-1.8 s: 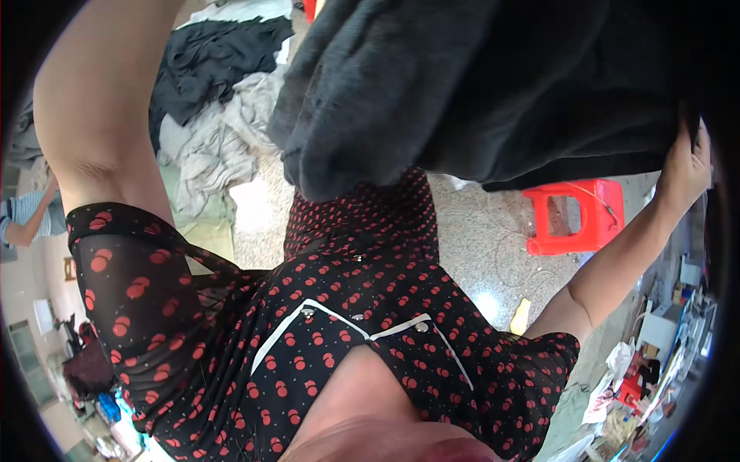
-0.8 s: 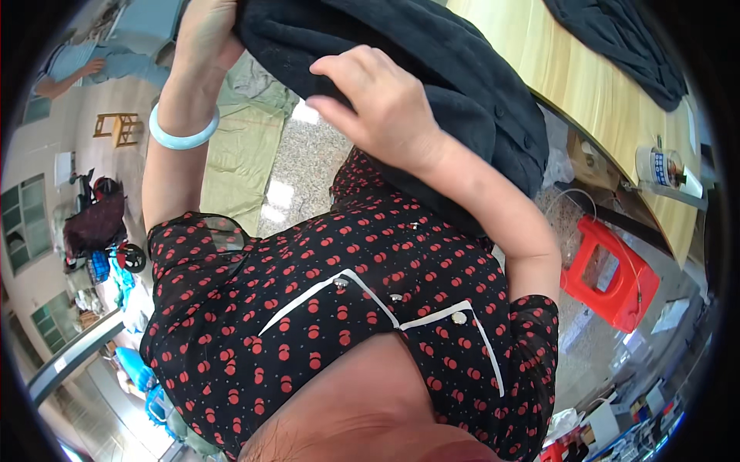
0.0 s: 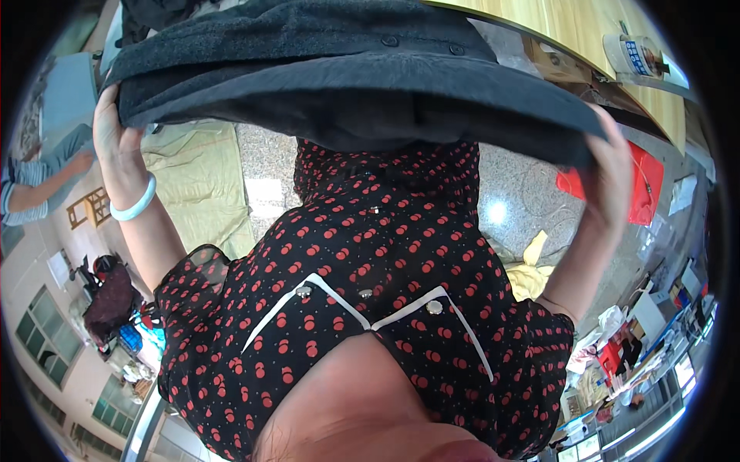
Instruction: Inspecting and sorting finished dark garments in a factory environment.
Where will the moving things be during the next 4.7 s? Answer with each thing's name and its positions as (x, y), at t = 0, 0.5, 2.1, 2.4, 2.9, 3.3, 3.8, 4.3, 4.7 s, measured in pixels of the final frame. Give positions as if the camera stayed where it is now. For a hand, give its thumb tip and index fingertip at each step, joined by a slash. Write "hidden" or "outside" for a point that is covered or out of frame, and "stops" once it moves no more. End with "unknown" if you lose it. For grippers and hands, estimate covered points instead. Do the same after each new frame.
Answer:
dark grey buttoned cardigan: (353, 81) (405, 91) (402, 93) (402, 95) (393, 108) (403, 95) (402, 90) (389, 83) (386, 91)
left hand: (115, 81)/(127, 68) (291, 114)/(280, 73) (339, 66)/(351, 64) (402, 45)/(395, 37) (436, 41)/(411, 22) (468, 24)/(453, 18) (487, 27)/(479, 31) (490, 10)/(474, 11) (476, 31)/(470, 19)
right hand: (585, 133)/(570, 102) (403, 133)/(403, 125) (482, 121)/(482, 112) (480, 127)/(478, 117) (472, 111)/(471, 101) (494, 73)/(494, 64) (498, 49)/(499, 40) (501, 33)/(503, 13) (501, 38)/(503, 22)

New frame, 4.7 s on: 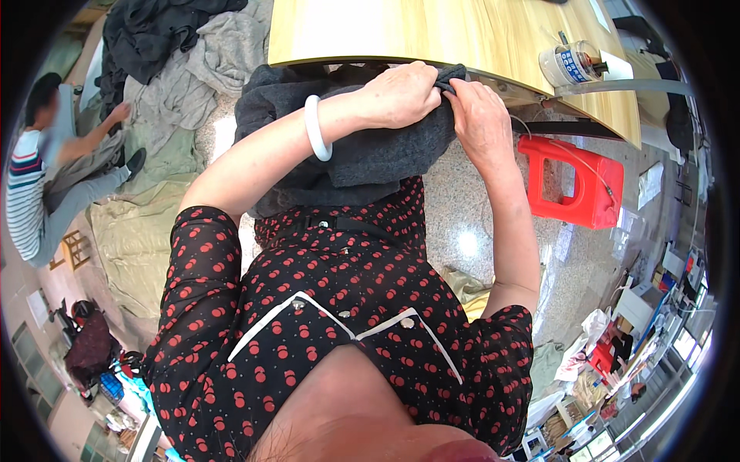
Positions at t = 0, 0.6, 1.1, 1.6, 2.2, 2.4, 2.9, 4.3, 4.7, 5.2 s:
dark grey buttoned cardigan: (356, 146) (352, 150) (356, 145) (308, 135) (349, 142) (351, 141) (366, 135) (355, 161) stops
left hand: (433, 92)/(429, 81) (428, 98)/(423, 92) (446, 105)/(445, 99) (425, 136)/(417, 117) (262, 141)/(261, 147) (272, 125)/(272, 110) (259, 123)/(256, 117) (387, 138)/(384, 126) (404, 137)/(392, 125) (396, 142)/(390, 131)
right hand: (453, 97)/(455, 83) (459, 105)/(457, 90) (466, 108)/(463, 92) (480, 105)/(463, 96) (572, 164)/(557, 142) (560, 157)/(547, 138) (546, 149)/(537, 140) (409, 162)/(412, 153) (411, 157)/(412, 149) (411, 154)/(411, 146)

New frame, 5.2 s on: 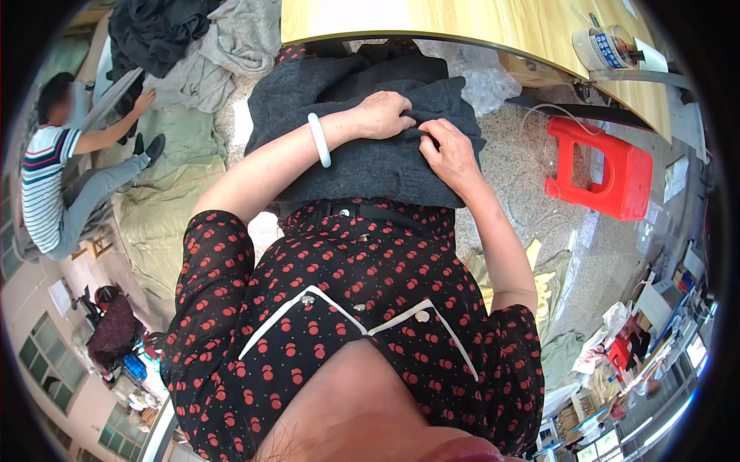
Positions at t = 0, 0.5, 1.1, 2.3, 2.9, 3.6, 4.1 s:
dark grey buttoned cardigan: (370, 150) (370, 148) (369, 158) (342, 174) (342, 165) (337, 153) (339, 151)
left hand: (412, 127)/(405, 116) (423, 114)/(411, 114) (413, 124)/(404, 116) (407, 137)/(412, 125) (367, 119)/(351, 122) (345, 122)/(340, 120) (350, 126)/(347, 119)
right hand: (427, 139)/(426, 131) (428, 127)/(435, 117) (428, 126)/(433, 122) (341, 143)/(326, 98) (403, 108)/(402, 89) (370, 148)/(369, 135) (363, 144)/(360, 136)

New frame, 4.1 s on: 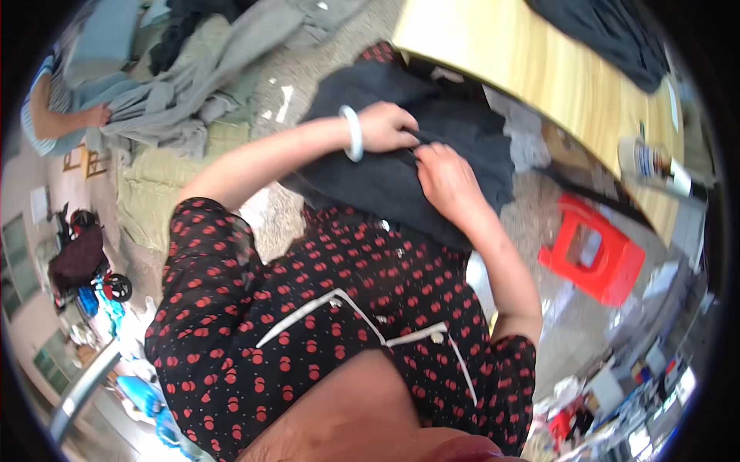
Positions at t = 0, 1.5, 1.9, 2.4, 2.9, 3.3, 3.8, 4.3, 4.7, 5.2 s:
dark grey buttoned cardigan: (399, 162) (407, 168) (405, 164) (386, 156) (388, 174) (386, 154) (395, 142) (411, 127) (391, 140) (388, 146)
left hand: (416, 142)/(412, 135) (416, 140)/(419, 133) (440, 145)/(435, 140) (369, 127)/(363, 133) (389, 160)/(400, 148) (326, 169)/(322, 161) (371, 152)/(368, 132) (379, 126)/(369, 126) (382, 139)/(374, 144) (380, 157)/(365, 150)
right hand: (425, 163)/(424, 154) (443, 147)/(443, 137) (463, 145)/(459, 125) (408, 145)/(408, 129) (412, 161)/(411, 151) (403, 175)/(404, 162) (383, 170)/(387, 165) (385, 149)/(382, 139) (389, 157)/(389, 146) (392, 155)/(392, 145)

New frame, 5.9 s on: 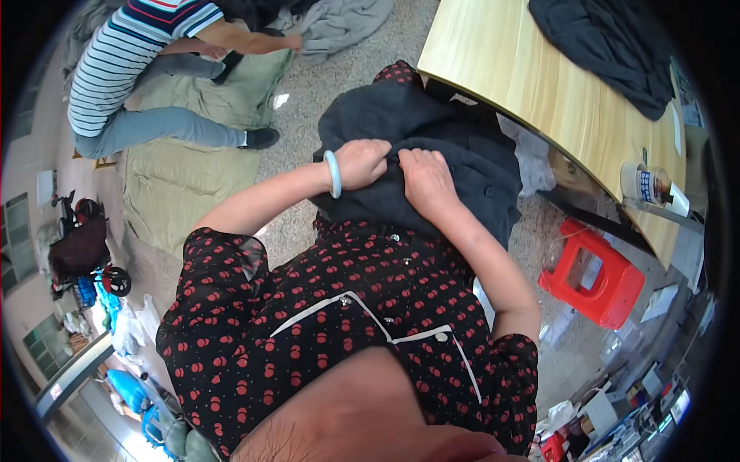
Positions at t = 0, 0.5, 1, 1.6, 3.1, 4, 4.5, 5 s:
dark grey buttoned cardigan: (410, 150) (400, 164) (410, 179) (516, 155) (661, 77) (553, 78) stops
left hand: (383, 164)/(379, 159) (369, 151)/(370, 148) (357, 193)/(361, 123) (514, 125)/(546, 98) (612, 17)/(602, 27) (603, 24)/(591, 4) (576, 3)/outside unknown
right hand: (407, 168)/(404, 163) (410, 185)/(414, 127) (434, 171)/(431, 142) (644, 97)/(606, 80) (617, 70)/(618, 66) unknown

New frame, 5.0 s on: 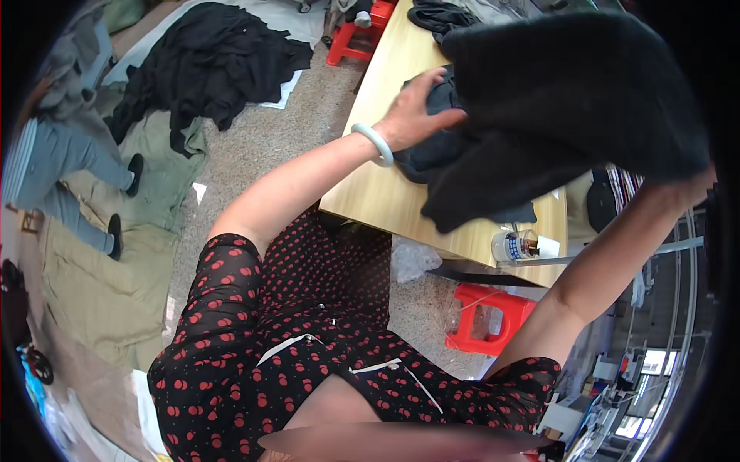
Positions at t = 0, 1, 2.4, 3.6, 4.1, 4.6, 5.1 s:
dark grey knit garment: (503, 62) (378, 127) (186, 384) (92, 223) (232, 220) (628, 205) (342, 235)
left hand: (459, 117)/(437, 71) (369, 51)/(418, 84) (164, 196)/(167, 133) unknown

